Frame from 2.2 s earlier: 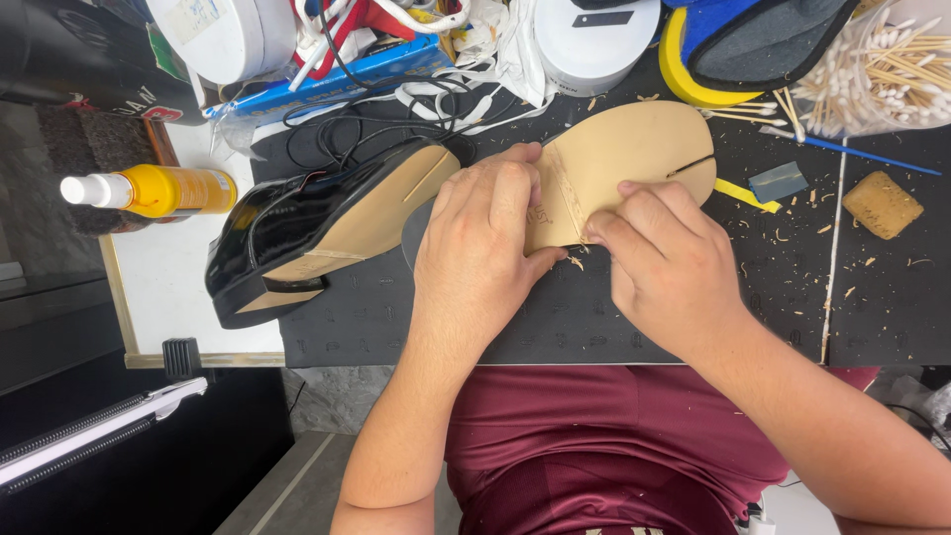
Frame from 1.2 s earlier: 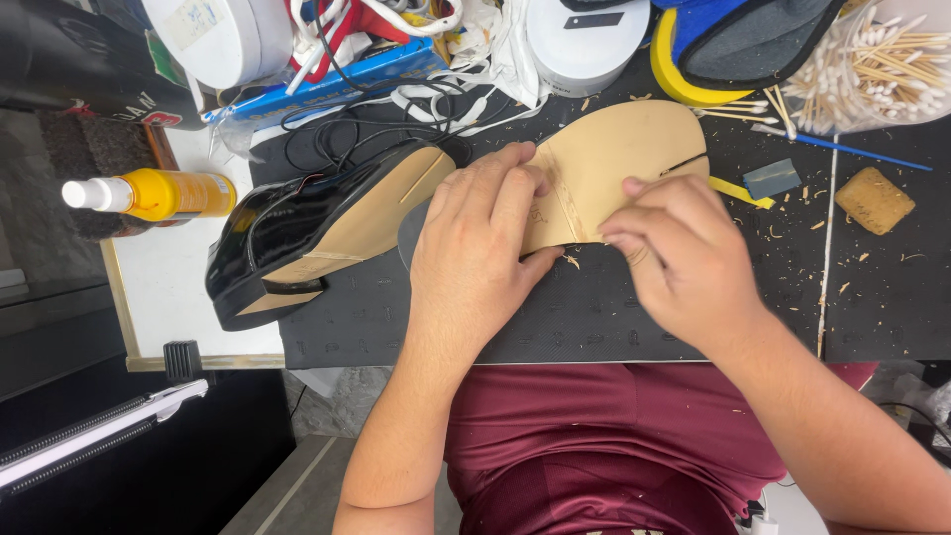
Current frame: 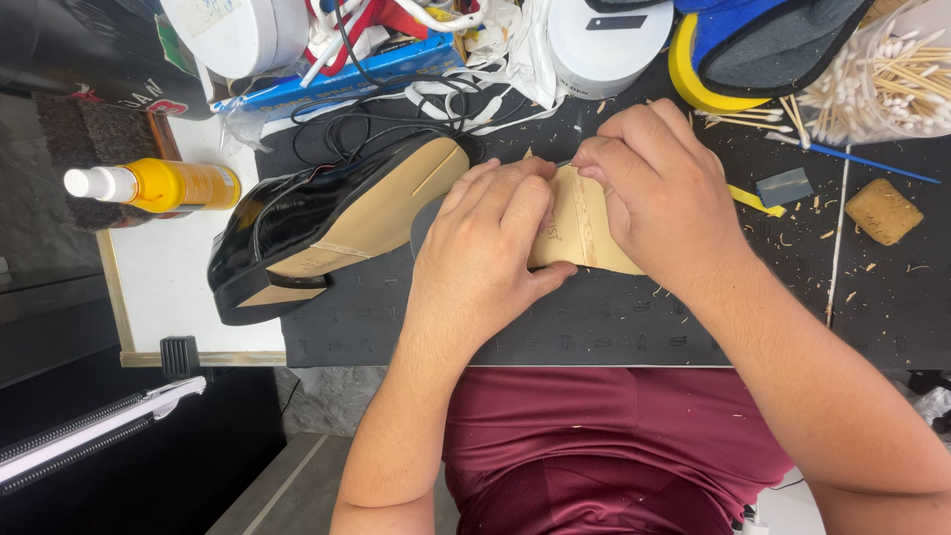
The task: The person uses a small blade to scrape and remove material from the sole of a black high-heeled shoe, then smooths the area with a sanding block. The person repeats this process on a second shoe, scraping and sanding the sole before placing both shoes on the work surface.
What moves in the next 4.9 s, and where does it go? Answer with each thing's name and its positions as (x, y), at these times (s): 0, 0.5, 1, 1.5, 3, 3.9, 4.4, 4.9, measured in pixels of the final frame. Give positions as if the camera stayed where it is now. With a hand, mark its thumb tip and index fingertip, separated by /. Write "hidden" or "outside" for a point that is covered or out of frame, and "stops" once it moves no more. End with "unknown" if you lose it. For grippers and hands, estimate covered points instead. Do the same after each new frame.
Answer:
black patent shoe with tan sole: (572, 217) (574, 212) (575, 214) (577, 215) (589, 223) (578, 226) (571, 225) (585, 249)
small metal blade: hidden hidden hidden hidden (800, 208) (733, 166) (767, 168) hidden
left hand: (569, 270)/(539, 214) (567, 271)/(537, 215) (567, 271)/(538, 210) (563, 273)/(549, 183) (565, 298)/(533, 176) (537, 255)/(524, 184) (415, 286)/(389, 278) (518, 319)/(439, 331)
right hand: (586, 164)/(586, 159) (610, 231)/(594, 221) (619, 255)/(596, 232) (619, 265)/(596, 246) (802, 214)/(804, 210) (737, 167)/(739, 168) (779, 179)/(766, 180) (834, 165)/(814, 179)

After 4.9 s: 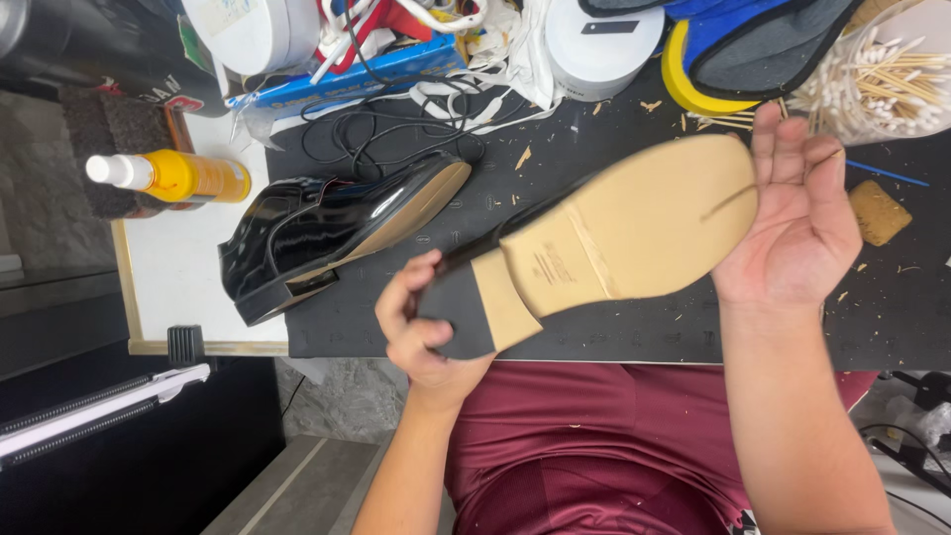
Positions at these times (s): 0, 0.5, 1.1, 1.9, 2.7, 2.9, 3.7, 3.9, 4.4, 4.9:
black patent shoe with tan sole: (587, 242) (576, 256) (576, 256) (565, 215) (575, 195) (570, 202) stops
small metal blade: hidden hidden hidden (749, 140) (631, 232) (619, 240) (612, 252) stops
left hand: (519, 311)/(442, 318) (481, 317)/(468, 339) (479, 318)/(458, 340) (484, 274)/(429, 221) (506, 296)/(452, 202) (514, 304)/(466, 193) (550, 282)/(492, 206) stops
right hand: (835, 162)/(815, 175) (822, 122)/(793, 129) (835, 118)/(804, 127) (774, 120)/(753, 121) (640, 246)/(650, 226) (628, 258)/(634, 242) (623, 270)/(622, 247) (630, 271)/(632, 249) (623, 270)/(623, 250) (622, 267)/(619, 248)

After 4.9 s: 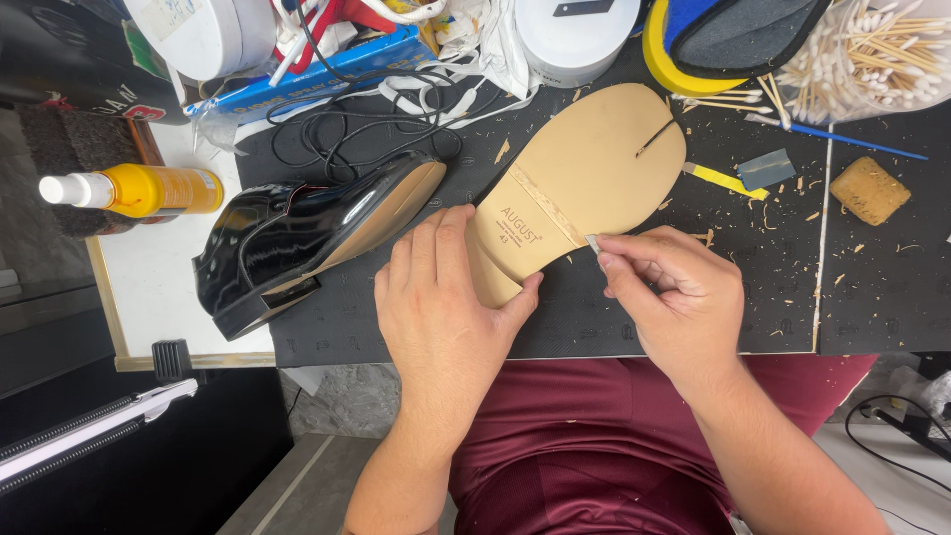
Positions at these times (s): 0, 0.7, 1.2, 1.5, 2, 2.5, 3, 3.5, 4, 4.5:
right hand: (607, 257)/(602, 238) (607, 253)/(602, 234) (606, 254)/(601, 235) (606, 250)/(598, 233) (595, 253)/(590, 234) (598, 251)/(594, 232) (591, 253)/(587, 231) stops

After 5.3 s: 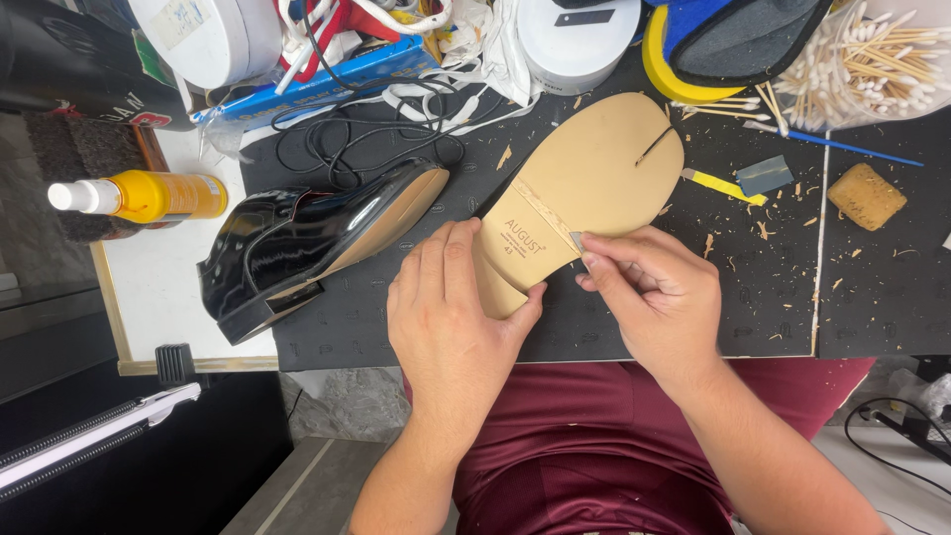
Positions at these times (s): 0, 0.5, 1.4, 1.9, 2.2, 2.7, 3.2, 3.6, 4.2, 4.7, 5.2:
small metal blade: (576, 241) (576, 241) (575, 248) (579, 249) (589, 247) (605, 234) (575, 211) (575, 219) (575, 241) (577, 224) (579, 234)
left hand: (538, 293)/(471, 223) (536, 291)/(471, 222) (536, 292)/(469, 222) (538, 294)/(471, 224) (538, 295)/(471, 222) (522, 285)/(515, 177) (541, 271)/(526, 165) (543, 271)/(524, 165) (540, 278)/(522, 168) stops
right hand: (592, 258)/(584, 239) (590, 259)/(583, 240) (595, 273)/(585, 243) (598, 267)/(587, 242) (603, 269)/(599, 242) (623, 254)/(614, 221) (595, 218)/(583, 202) (595, 228)/(579, 210) (598, 254)/(581, 235) (598, 231)/(585, 215) (603, 247)/(585, 227)

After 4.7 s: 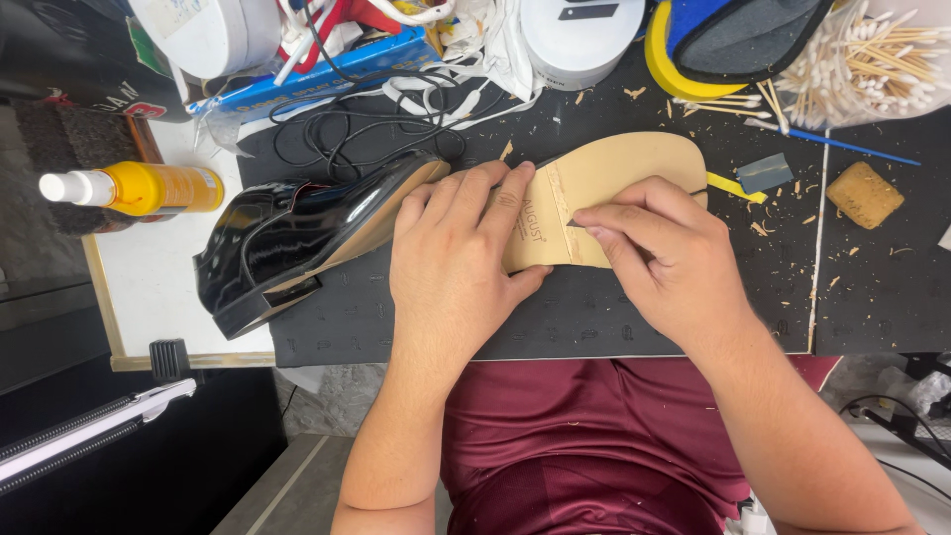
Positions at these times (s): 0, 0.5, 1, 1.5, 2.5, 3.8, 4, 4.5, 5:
small metal blade: (575, 223) (576, 232) (574, 228) (572, 226) (580, 223) (578, 248) (579, 262) (584, 270) (677, 264)
right hand: (596, 230)/(584, 213) (601, 246)/(583, 226) (596, 238)/(582, 219) (598, 229)/(584, 215) (599, 233)/(595, 205) (610, 256)/(587, 237) (611, 268)/(589, 249) (609, 279)/(598, 267) (759, 196)/(807, 172)

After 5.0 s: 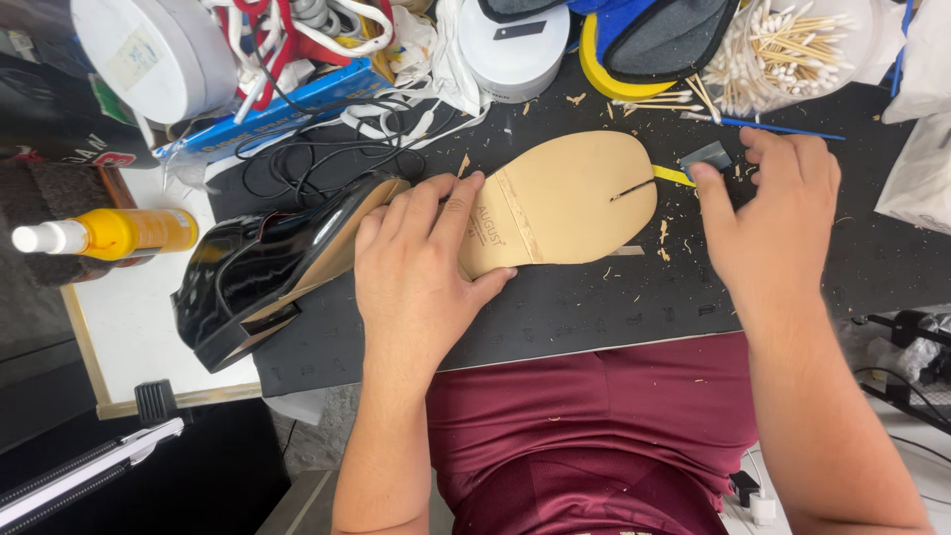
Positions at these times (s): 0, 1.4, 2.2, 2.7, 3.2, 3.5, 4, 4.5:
black patent shoe with tan sole: (519, 213) (514, 224) (508, 223) (507, 221) (502, 222) stops
small grey sanding block: (706, 158) (548, 238) (521, 215) (510, 212) (516, 206) (499, 185) (501, 189) (497, 183)
right hand: (704, 181)/(743, 153) (548, 243)/(561, 232) (529, 215)/(537, 209) (520, 221)/(535, 212) (521, 216)/(530, 201) (506, 193)/(519, 192) (516, 205)/(529, 201) (513, 198)/(528, 200)

